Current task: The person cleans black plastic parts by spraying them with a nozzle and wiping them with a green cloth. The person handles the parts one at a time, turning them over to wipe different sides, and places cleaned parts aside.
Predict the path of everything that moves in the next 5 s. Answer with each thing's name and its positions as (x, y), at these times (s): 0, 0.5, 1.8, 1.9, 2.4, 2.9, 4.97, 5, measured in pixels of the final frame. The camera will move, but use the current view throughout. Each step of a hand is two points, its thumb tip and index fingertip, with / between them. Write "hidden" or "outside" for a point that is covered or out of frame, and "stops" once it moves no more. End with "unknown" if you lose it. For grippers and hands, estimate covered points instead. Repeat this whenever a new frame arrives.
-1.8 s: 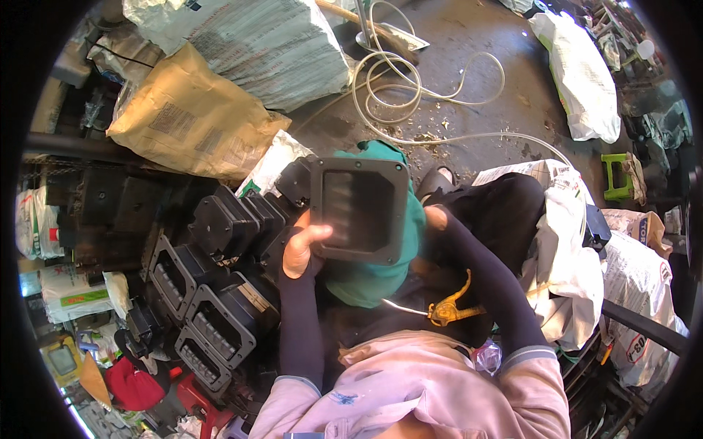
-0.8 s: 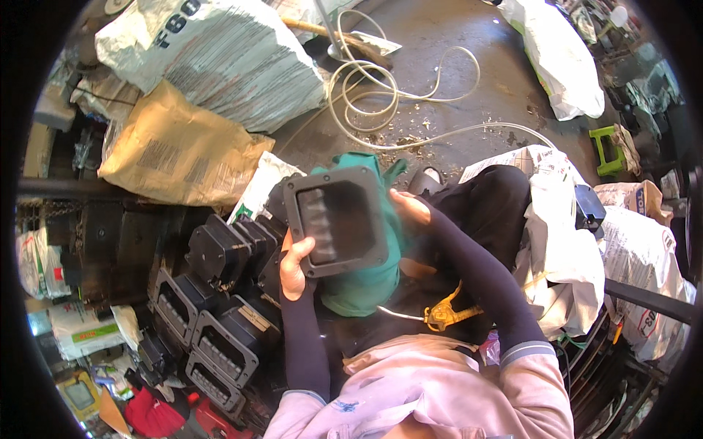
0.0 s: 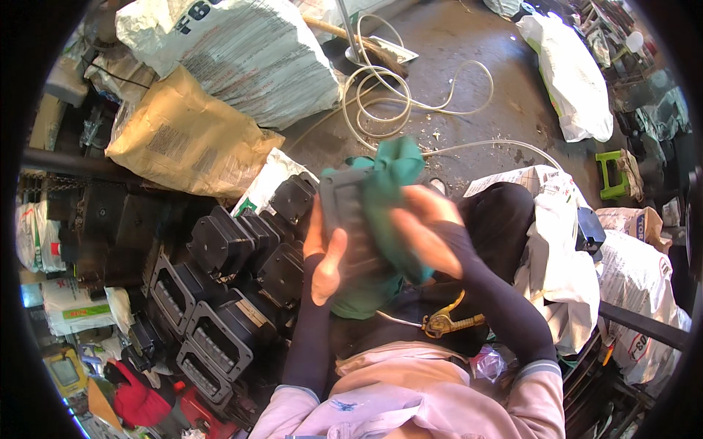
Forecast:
black square plastic housing: (354, 223) (382, 219) (349, 200) (348, 203) (355, 206) (315, 199) (351, 157) (350, 153)
green cloth: (387, 225) (371, 279) (371, 273) (369, 272) (371, 272) (369, 256) stops
yellow spray nozzle gun with hose: (440, 324) (440, 324) (440, 324) (440, 324) (440, 324) (440, 324) (436, 168) (439, 170)
left hand: (340, 231)/(322, 195) (362, 240)/(350, 197) (345, 221)/(319, 176) (342, 222)/(318, 177) (342, 221)/(322, 174) (270, 200)/(285, 182) (322, 158)/(314, 142) (321, 157)/(313, 142)
right hand: (401, 210)/(401, 196) (372, 252)/(355, 218) (355, 239)/(344, 216) (356, 251)/(340, 231) (390, 226)/(370, 200) (445, 301)/(449, 262) (441, 184)/(456, 169) (445, 191)/(460, 176)

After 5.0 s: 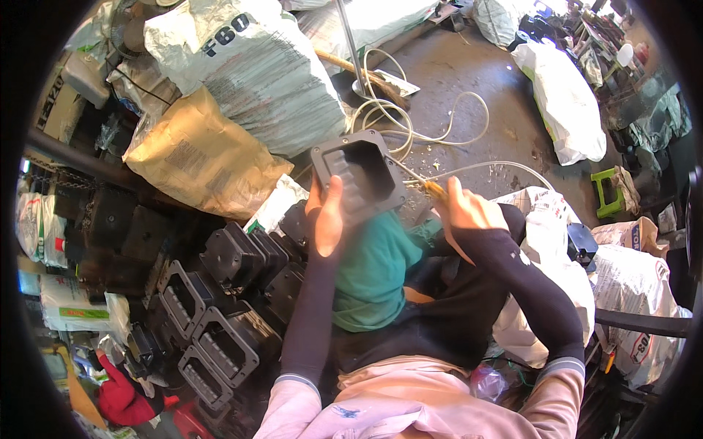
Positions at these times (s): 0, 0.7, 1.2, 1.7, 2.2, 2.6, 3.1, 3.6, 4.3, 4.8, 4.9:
black square plastic housing: (358, 178) (364, 181) (355, 191) (361, 179) (349, 170) (346, 164) (358, 157) (368, 173) (342, 288) (185, 438) outside
green cloth: (373, 269) (373, 269) (373, 269) (373, 269) (373, 269) (373, 269) (373, 269) (373, 269) (373, 269) (365, 283) (370, 275)
yellow spray nozzle gun with hose: (436, 191) (419, 182) (416, 206) (419, 213) (447, 230) (452, 216) (476, 190) (484, 197) (455, 306) stops
left hand: (333, 180)/(325, 167) (322, 180)/(345, 174) (311, 193)/(338, 188) (329, 185)/(338, 171) (325, 178)/(334, 168) (332, 180)/(325, 163) (347, 183)/(356, 146) (358, 197)/(365, 173) (296, 330)/(272, 289) outside outside
right hand: (441, 210)/(455, 196) (418, 198)/(432, 180) (415, 221)/(422, 207) (424, 229)/(437, 216) (445, 257)/(461, 240) (451, 236)/(466, 222) (463, 222)/(478, 205) (476, 211)/(491, 195) (443, 277)/(431, 245) (358, 245)/(336, 226) (369, 238)/(349, 219)

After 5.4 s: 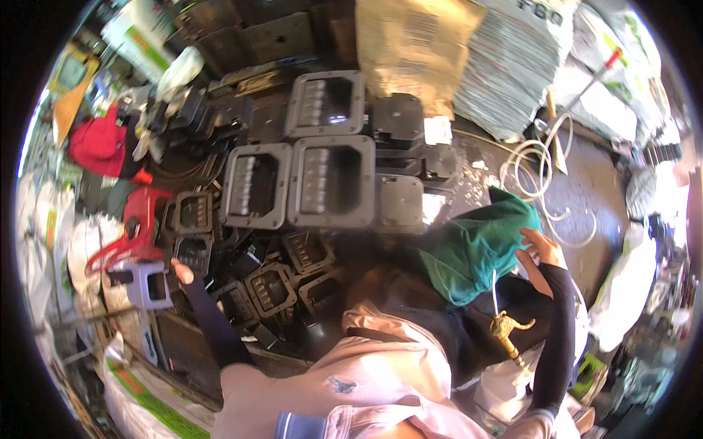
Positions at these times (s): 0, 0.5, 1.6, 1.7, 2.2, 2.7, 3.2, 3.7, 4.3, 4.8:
black square plastic housing: (439, 164) (439, 164) (516, 134) (537, 142) (556, 175) (556, 175) (561, 177) (558, 179) (550, 184) (553, 184)
yellow spray nozzle gun with hose: (503, 327) (503, 327) (547, 305) (564, 293) (557, 244) (574, 239) (576, 241) (584, 245) (565, 256) (581, 235)
left hand: (177, 258)/(181, 261) (201, 265)/(177, 220) (489, 111)/(505, 121) (511, 120)/(522, 126) (550, 161)/(549, 155) (545, 150)/(555, 155) (545, 147)/(561, 156) (547, 153)/(559, 162) (545, 174)/(548, 171) (540, 159)/(551, 166)
right hand: (521, 255)/(524, 233) (511, 287)/(518, 265) (531, 326)/(558, 293) (546, 308)/(572, 282) (549, 255)/(557, 252) (567, 248)/(571, 249) (567, 247)/(573, 250) (572, 254)/(577, 256) (552, 266)/(559, 264) (565, 242)/(571, 246)

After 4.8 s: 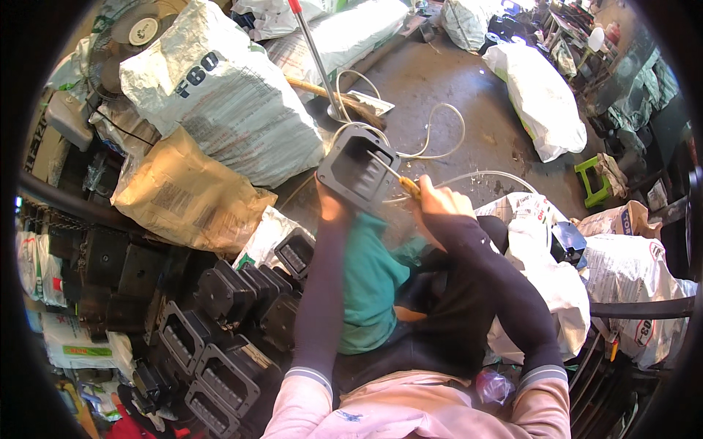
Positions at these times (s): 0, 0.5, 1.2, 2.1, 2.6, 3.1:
black square plastic housing: (358, 168) (356, 169) (358, 168) (382, 165) (372, 159) (413, 199)
yellow spray nozzle gun with hose: (412, 188) (427, 229) (429, 236) (446, 210) (456, 244) (434, 324)
left hand: (331, 164)/(346, 153) (329, 161)/(345, 155) (330, 163)/(348, 158) (390, 187)/(360, 149) (383, 184)/(352, 152) (393, 223)/(357, 184)
right hand: (411, 205)/(423, 196) (435, 239)/(442, 226) (439, 246)/(448, 231) (447, 226)/(459, 216) (449, 264)/(460, 242) (447, 199)/(434, 198)

